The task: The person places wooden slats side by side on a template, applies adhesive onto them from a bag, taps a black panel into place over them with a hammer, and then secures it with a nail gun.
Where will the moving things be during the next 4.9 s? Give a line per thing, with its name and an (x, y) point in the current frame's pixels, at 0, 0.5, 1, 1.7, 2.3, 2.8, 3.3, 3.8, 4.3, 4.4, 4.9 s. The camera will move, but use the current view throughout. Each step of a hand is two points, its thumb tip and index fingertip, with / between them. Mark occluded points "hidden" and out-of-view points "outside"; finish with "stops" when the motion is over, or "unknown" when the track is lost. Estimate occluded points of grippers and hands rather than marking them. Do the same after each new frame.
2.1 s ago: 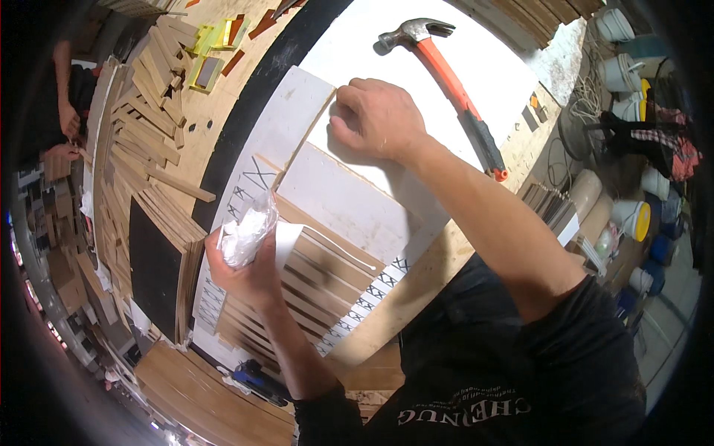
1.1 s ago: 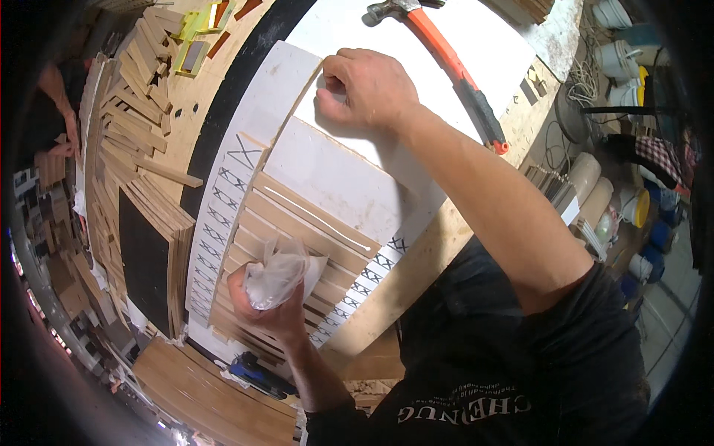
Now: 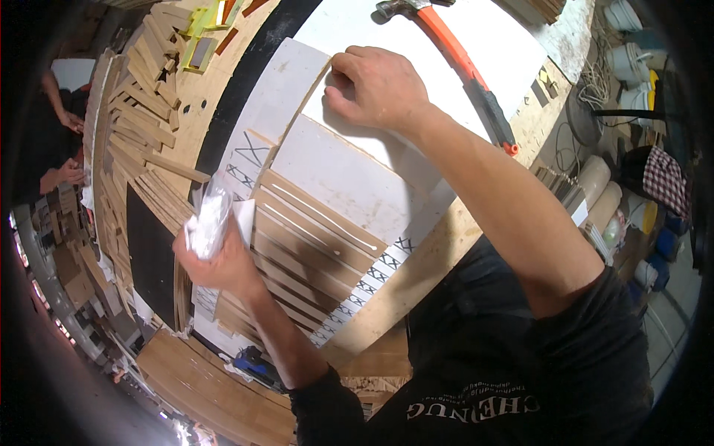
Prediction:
plastic bag of white glue: (218, 224) (312, 294) (292, 310) (283, 296) (220, 241) (292, 320) (253, 286) (208, 270) (291, 327) (289, 323) (232, 287)
left hand: (225, 205)/(194, 221) (319, 283)/(279, 285) (283, 306)/(256, 306) (289, 279)/(256, 293) (222, 227)/(193, 239) (297, 308)/(260, 313) (257, 271)/(226, 281) (206, 255)/(185, 267) (300, 316)/(263, 321) (297, 311)/(263, 318) (234, 276)/(210, 286)

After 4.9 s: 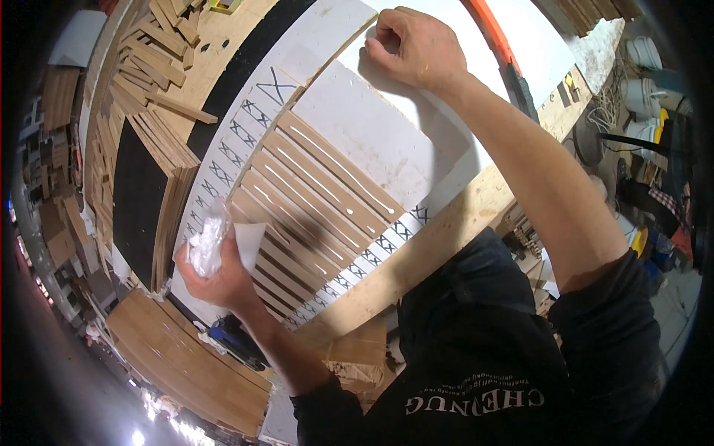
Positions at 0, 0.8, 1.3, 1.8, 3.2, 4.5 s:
plastic bag of white glue: (221, 243) (218, 308) (274, 300) (249, 272) (244, 285) (255, 309)
left hand: (226, 230)/(197, 239) (216, 285)/(202, 283) (280, 288)/(249, 290) (253, 261)/(221, 266) (249, 275)/(221, 280) (260, 299)/(231, 307)

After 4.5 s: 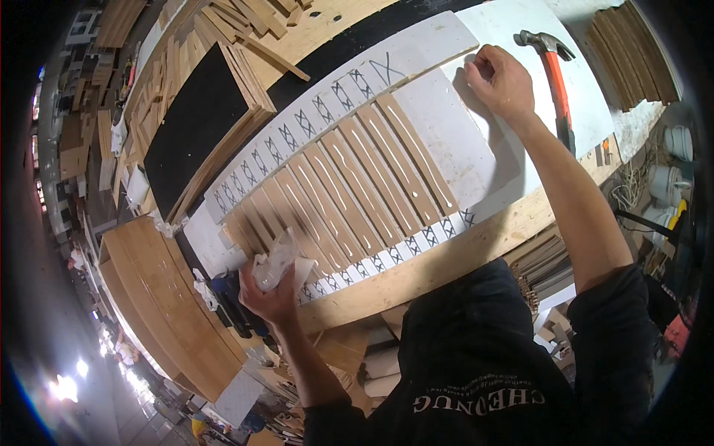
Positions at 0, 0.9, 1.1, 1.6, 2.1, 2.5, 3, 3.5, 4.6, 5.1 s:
plastic bag of white glue: (280, 266) (223, 211) (260, 268) (266, 272) (231, 212) (232, 271) (265, 289) (236, 246) (255, 300) (230, 259)
left hand: (289, 259)/(256, 257) (229, 198)/(208, 204) (261, 255)/(235, 257) (275, 263)/(244, 262) (236, 200)/(216, 202) (221, 258)/(206, 261) (271, 282)/(245, 282) (240, 238)/(220, 240) (260, 294)/(237, 295) (232, 251)/(214, 256)

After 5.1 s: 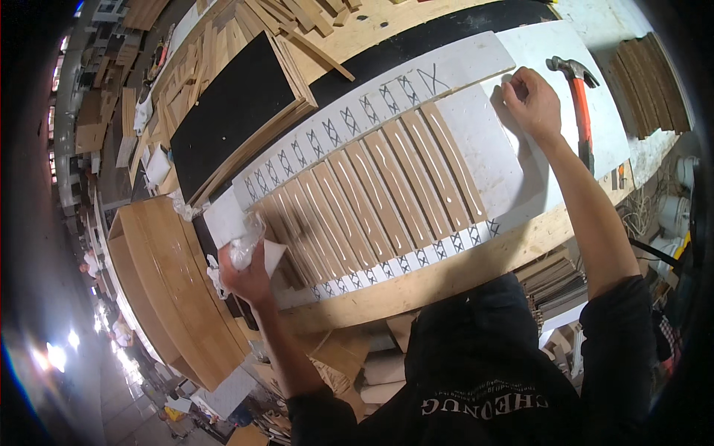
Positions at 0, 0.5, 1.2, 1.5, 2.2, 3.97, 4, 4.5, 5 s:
plastic bag of white glue: (253, 248) (232, 209) (264, 292) (243, 263) (209, 252) (216, 208) (214, 210) (198, 229) (198, 229)
left hand: (256, 239)/(237, 242) (234, 199)/(217, 204) (267, 284)/(242, 287) (251, 254)/(229, 256) (203, 245)/(187, 244) (198, 204)/(198, 204) (198, 205)/(199, 204) (222, 281)/(218, 270) (230, 286)/(222, 274)
right hand: (507, 85)/(516, 88) (507, 86)/(516, 88) (507, 85)/(517, 86) (507, 85)/(516, 86) (508, 86)/(517, 88) (531, 245)/(533, 238) (523, 244)/(528, 235) (464, 225)/(450, 196) (493, 236)/(483, 216)

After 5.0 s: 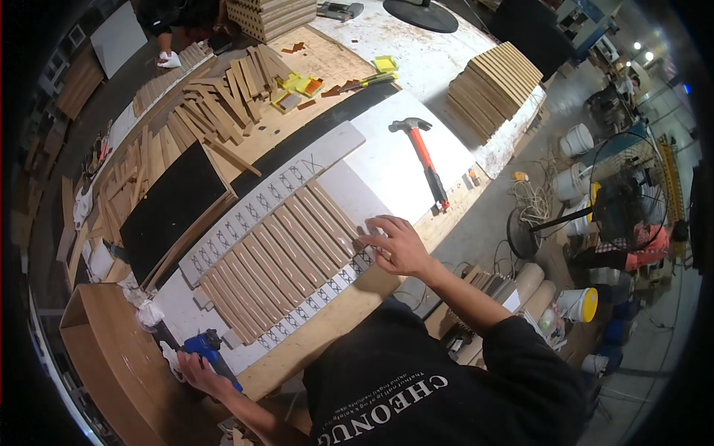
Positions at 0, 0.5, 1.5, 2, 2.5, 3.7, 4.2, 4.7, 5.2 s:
left hand: (189, 359)/(179, 352) (192, 355)/(182, 349) (197, 364)/(188, 358) (201, 372)/(193, 368) (205, 379)/(197, 375) (302, 315)/(260, 293) (283, 342)/(248, 336) (274, 352)/(241, 347) (269, 358)/(237, 354)
right hand: (380, 253)/(367, 241) (373, 259)/(364, 248) (332, 287)/(321, 277) (322, 295)/(310, 286) (313, 308)/(301, 299) (338, 296)/(331, 287) (312, 319)/(297, 311) (298, 325)/(285, 317) (290, 334)/(276, 325)

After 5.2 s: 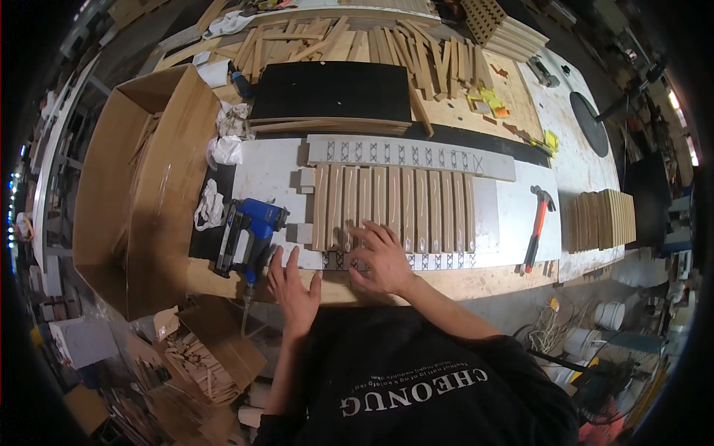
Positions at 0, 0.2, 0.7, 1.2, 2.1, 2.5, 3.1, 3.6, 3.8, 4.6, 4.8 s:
crumpled white rag: (209, 206) (209, 206) (209, 206) (209, 206) (209, 206) (209, 206) (209, 206) (209, 206) (209, 206) (218, 195) (268, 188)
left hand: (317, 275)/(295, 249) (315, 276)/(291, 250) (307, 278)/(283, 255) (310, 277)/(286, 254) (329, 254)/(303, 203) (331, 254)/(301, 202) (337, 266)/(325, 205) (344, 260)/(334, 206) (332, 258)/(309, 215) (219, 204)/(214, 198) (265, 201)/(261, 180)
right hand: (358, 270)/(353, 254) (346, 265)/(341, 247) (331, 264)/(324, 249) (345, 259)/(341, 245) (348, 202)/(344, 181) (348, 203)/(343, 186) (446, 261)/(450, 246) (476, 266)/(468, 255) (473, 260)/(465, 249) (337, 220)/(305, 198) (320, 224)/(281, 195)

